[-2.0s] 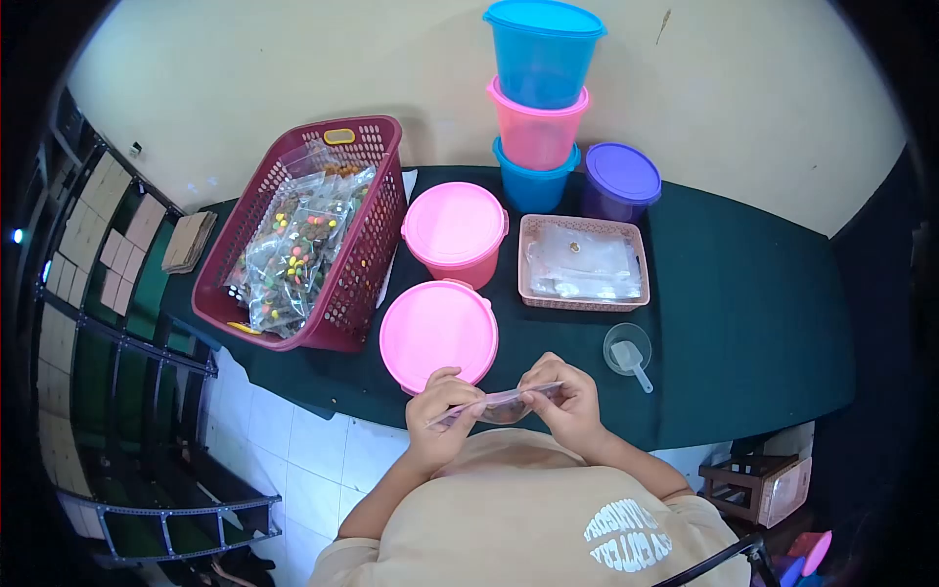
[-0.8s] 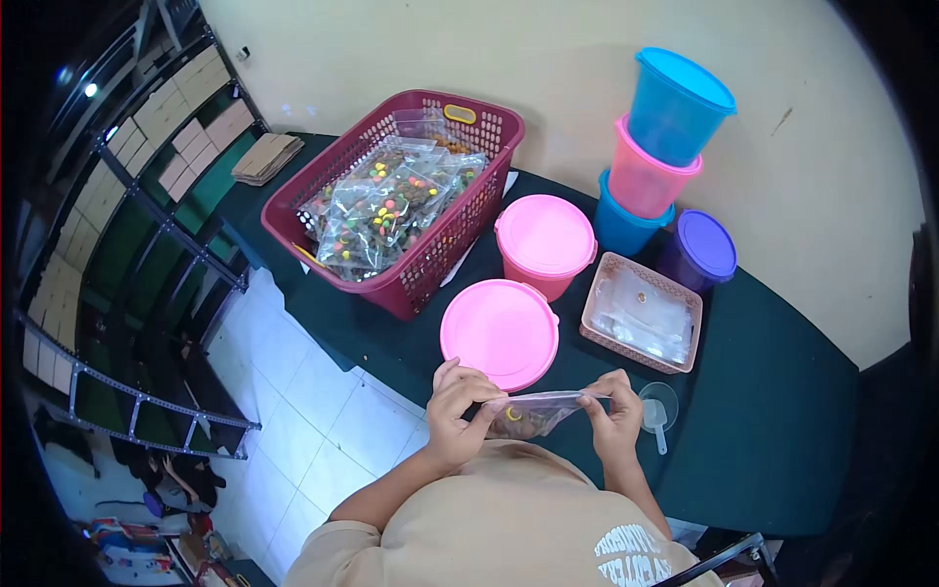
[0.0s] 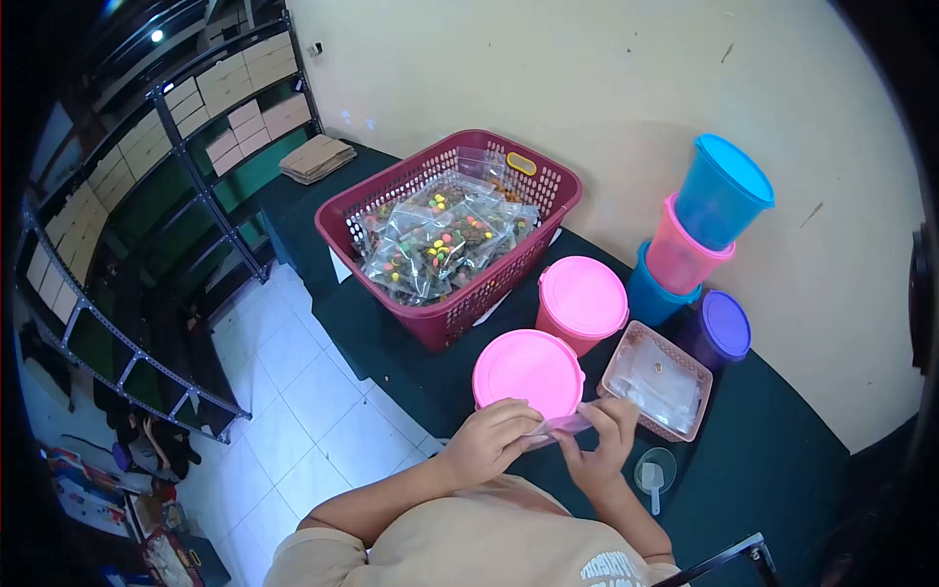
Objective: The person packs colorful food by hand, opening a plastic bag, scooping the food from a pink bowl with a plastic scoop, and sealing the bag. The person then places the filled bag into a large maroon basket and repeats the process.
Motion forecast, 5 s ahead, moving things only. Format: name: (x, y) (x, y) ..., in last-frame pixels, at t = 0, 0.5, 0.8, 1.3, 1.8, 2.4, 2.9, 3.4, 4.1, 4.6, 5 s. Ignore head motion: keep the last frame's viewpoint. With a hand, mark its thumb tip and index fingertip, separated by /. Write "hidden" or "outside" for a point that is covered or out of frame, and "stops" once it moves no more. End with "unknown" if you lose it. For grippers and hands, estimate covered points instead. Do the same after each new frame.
clear zip bag of colorful cereal: (558, 429) (521, 387) (491, 348) (636, 295) (417, 204) (403, 217) stops
round pink lid: (528, 377) (528, 377) (528, 377) (528, 377) (528, 377) (528, 377) (530, 383) (531, 383) (585, 298) stops
left hand: (535, 441)/(542, 428) (485, 374)/(485, 362) (440, 301)/(442, 292) (400, 206)/(417, 189) (374, 209)/(376, 186) (368, 230)/(365, 209) (365, 247)/(375, 241) (399, 307)/(406, 300) (490, 422)/(493, 407) (489, 418)/(492, 404) (482, 419)/(484, 405)
right hand: (553, 434)/(573, 417) (515, 392)/(519, 377) (507, 345)/(519, 335) (573, 297)/(585, 292) (405, 212)/(423, 219) (446, 364)/(453, 336) (484, 421)/(492, 414) (497, 431)/(504, 424) (583, 340)/(584, 335) (639, 408)/(635, 403) (638, 402)/(653, 381)

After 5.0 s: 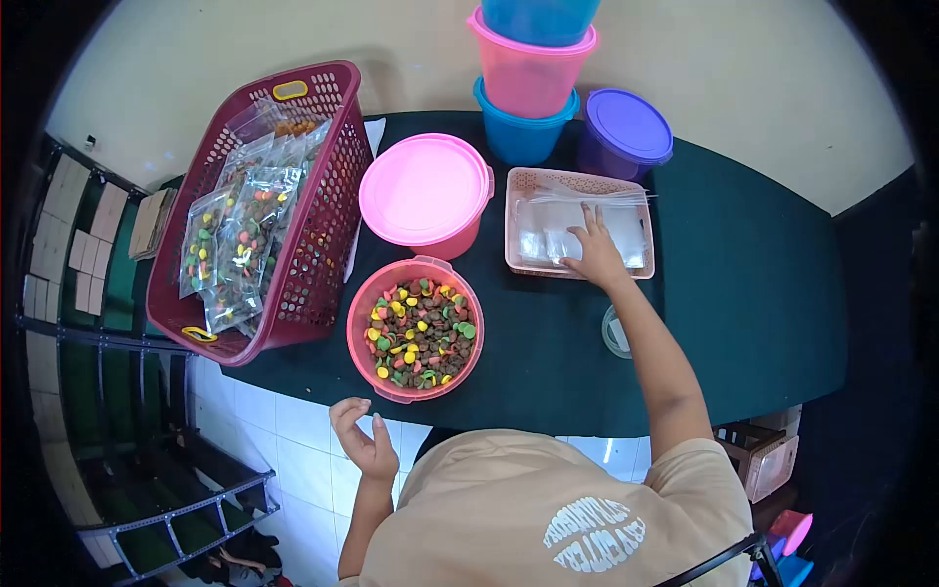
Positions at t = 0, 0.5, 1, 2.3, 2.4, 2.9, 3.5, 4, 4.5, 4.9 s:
clear zip bag: hidden hidden (576, 212) (397, 369) (394, 388) (322, 392) (298, 381) (290, 350) (315, 366) (295, 381)
left hand: (377, 417)/(364, 407) (369, 420)/(355, 411) (375, 417)/(365, 410) (426, 474)/(417, 450) (426, 471)/(422, 449) (337, 448)/(346, 439) (300, 437)/(314, 429) (305, 430)/(302, 417) (305, 415)/(289, 387) (352, 470)/(317, 430)
right hand: (565, 263)/(570, 230) (575, 235)/(577, 225) (595, 204)/(597, 199) (461, 448)/(466, 441) (428, 473)/(432, 462) (348, 460)/(355, 443) (304, 437)/(312, 433) (321, 424)/(325, 418) (361, 421)/(357, 398) (358, 428)/(350, 407)

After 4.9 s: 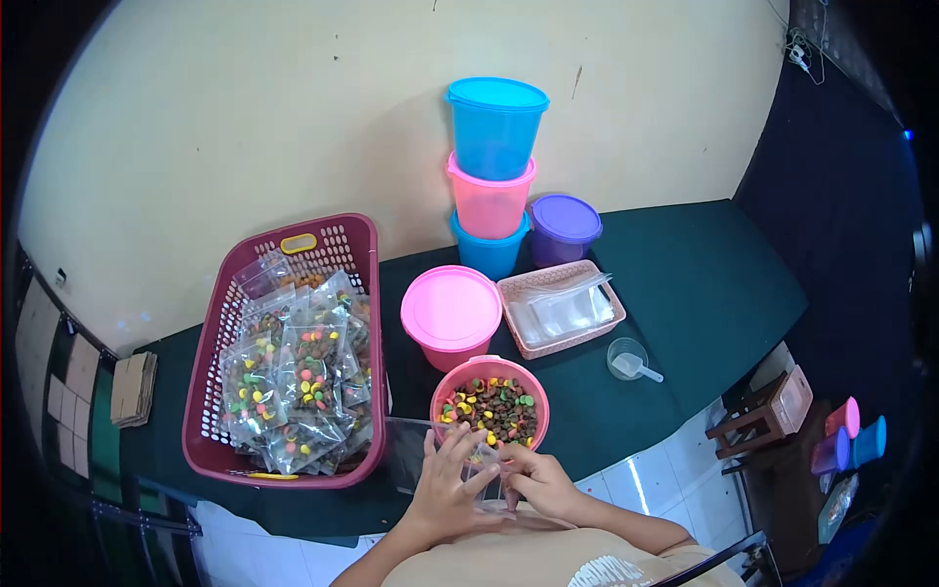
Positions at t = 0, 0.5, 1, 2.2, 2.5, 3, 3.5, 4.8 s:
clear zip bag: (437, 462) (484, 456) (471, 488) (444, 496) (449, 489) (449, 492) (430, 486) (458, 502)
translucent plastic scoop: (634, 367) (634, 367) (632, 352) (505, 409) (503, 417) (498, 419) (499, 423) (465, 475)
left hand: (511, 519)/(502, 464) (515, 479)/(472, 433) (509, 489)/(463, 449) (458, 491)/(449, 441) (473, 494)/(468, 434) (471, 494)/(454, 439) (479, 494)/(420, 430) (494, 516)/(459, 429)
right hand: (505, 478)/(491, 465) (629, 364)/(643, 343) (644, 364)/(648, 374) (526, 405)/(543, 399) (521, 419)/(539, 419) (516, 412)/(530, 420) (522, 404)/(536, 405) (492, 452)/(482, 441)

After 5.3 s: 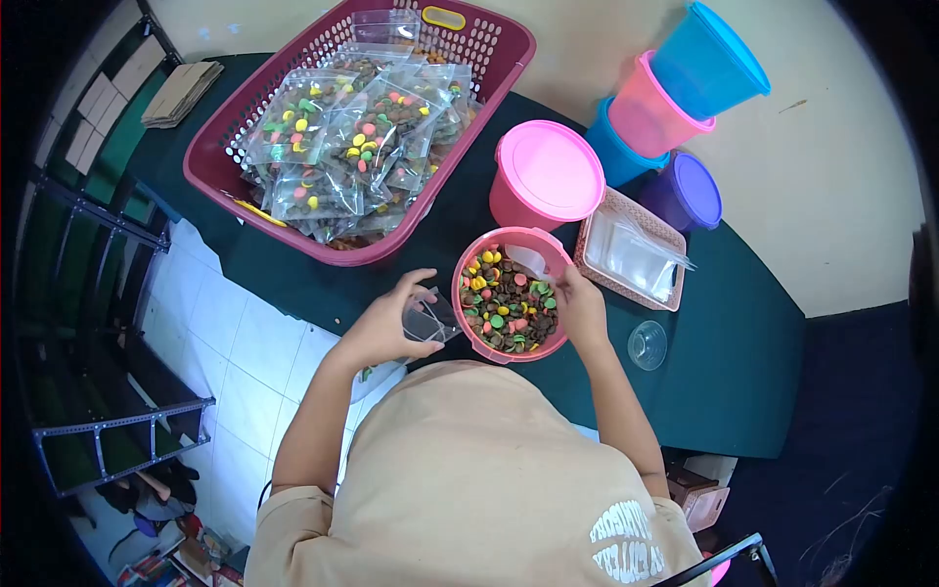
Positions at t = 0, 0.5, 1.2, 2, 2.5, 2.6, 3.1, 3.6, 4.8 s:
clear zip bag: (408, 338) (426, 346) (424, 341) (446, 313) (423, 308) (430, 312) (443, 311) (458, 309) (501, 337)
translucent plastic scoop: (531, 264) (508, 269) (503, 296) (459, 285) (530, 318) (521, 318) (503, 315) (546, 294) (656, 364)
left hand: (438, 352)/(431, 271) (461, 360)/(454, 288) (450, 368)/(440, 289) (460, 341)/(439, 259) (444, 325)/(424, 268) (452, 333)/(434, 276) (468, 335)/(452, 276) (477, 339)/(456, 266) (433, 326)/(418, 218)
right hand: (557, 287)/(560, 281) (521, 288)/(526, 286) (510, 308)/(504, 313) (517, 305)/(510, 288) (550, 310)/(558, 309) (536, 315)/(544, 314) (525, 312)/(529, 306) (575, 290)/(577, 293) (672, 378)/(674, 376)

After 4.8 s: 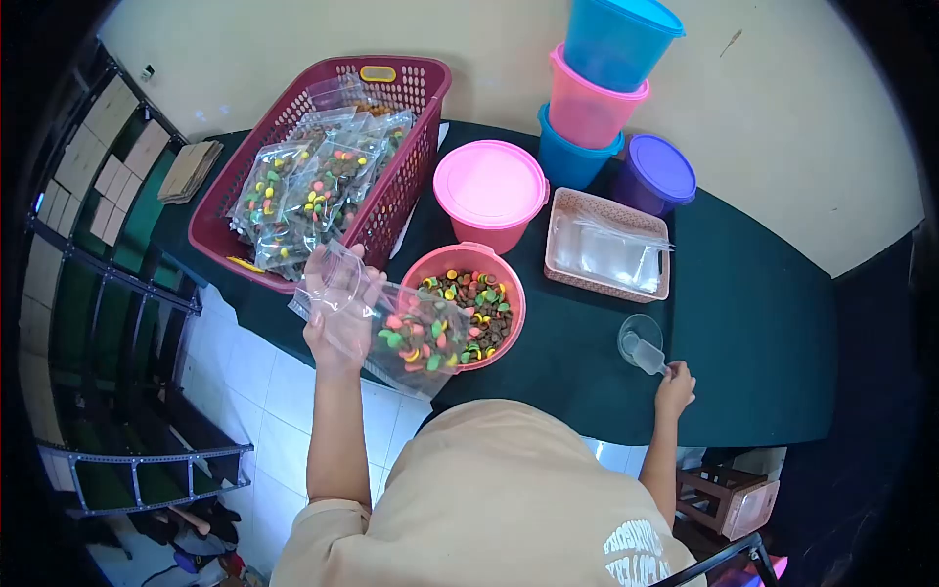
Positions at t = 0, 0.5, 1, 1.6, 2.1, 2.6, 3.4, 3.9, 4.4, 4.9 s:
clear zip bag: (393, 330) (334, 353) (290, 346) (290, 326) (314, 331) (380, 365) (536, 371) (564, 384) (574, 391) (581, 374)
round pink lid: (489, 183) (489, 183) (492, 193) (455, 308) stops
left hand: (313, 317)/(320, 246) (288, 358)/(275, 293) (277, 356)/(267, 288) (284, 357)/(295, 278) (306, 367)/(324, 286) (362, 393)/(388, 308) (509, 361)/(504, 357) (539, 384)/(536, 380) (560, 391)/(560, 382) (569, 390)/(563, 389)
right hand: (670, 370)/(672, 368) (612, 328)/(620, 313) (490, 250)/(489, 239) (466, 379)/(458, 370) (466, 371)/(476, 360) (401, 388)/(412, 342) (577, 365)/(570, 362) (587, 388)/(584, 381) (586, 392)/(589, 384) (585, 389)/(592, 376)

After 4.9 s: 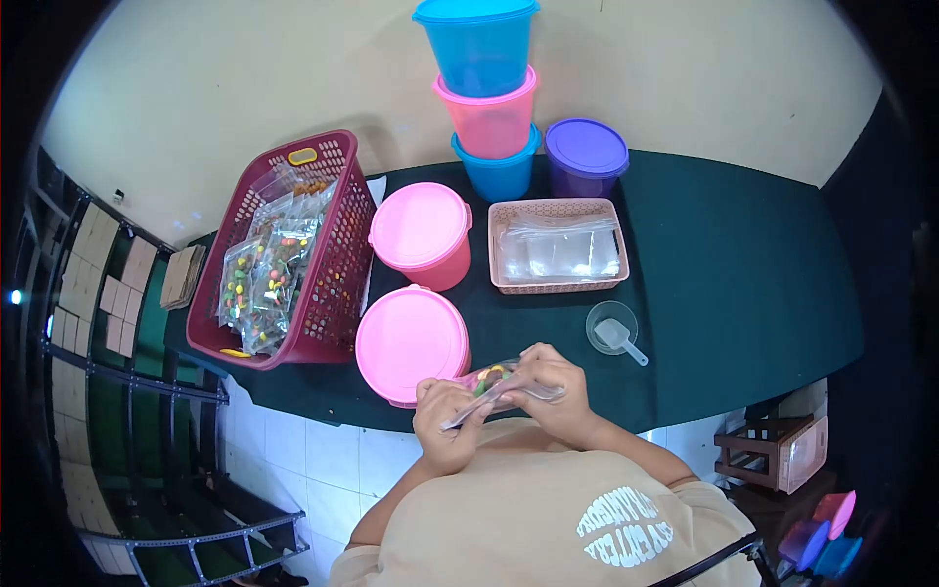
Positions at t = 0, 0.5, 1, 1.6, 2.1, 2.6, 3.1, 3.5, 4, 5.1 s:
clear zip bag: (494, 387) (481, 402) (473, 348) (460, 431) (426, 436) (397, 438) (490, 274) (397, 232) (233, 263) (258, 228)
left hand: (488, 405)/(480, 405) (448, 408)/(442, 409) (490, 418)/(472, 375) (467, 416)/(465, 406) (426, 426)/(417, 420) (385, 425)/(377, 423) (292, 376)/(306, 359) (248, 364)/(265, 343) (231, 289)/(244, 261) (246, 330)/(243, 323)
right hand: (501, 401)/(505, 388) (527, 392)/(532, 381) (505, 396)/(507, 376) (481, 404)/(480, 393) (483, 404)/(481, 398) (465, 408)/(478, 392) (503, 301)/(492, 291) (419, 258)/(431, 237) (266, 277)/(283, 253) (519, 288)/(512, 269)

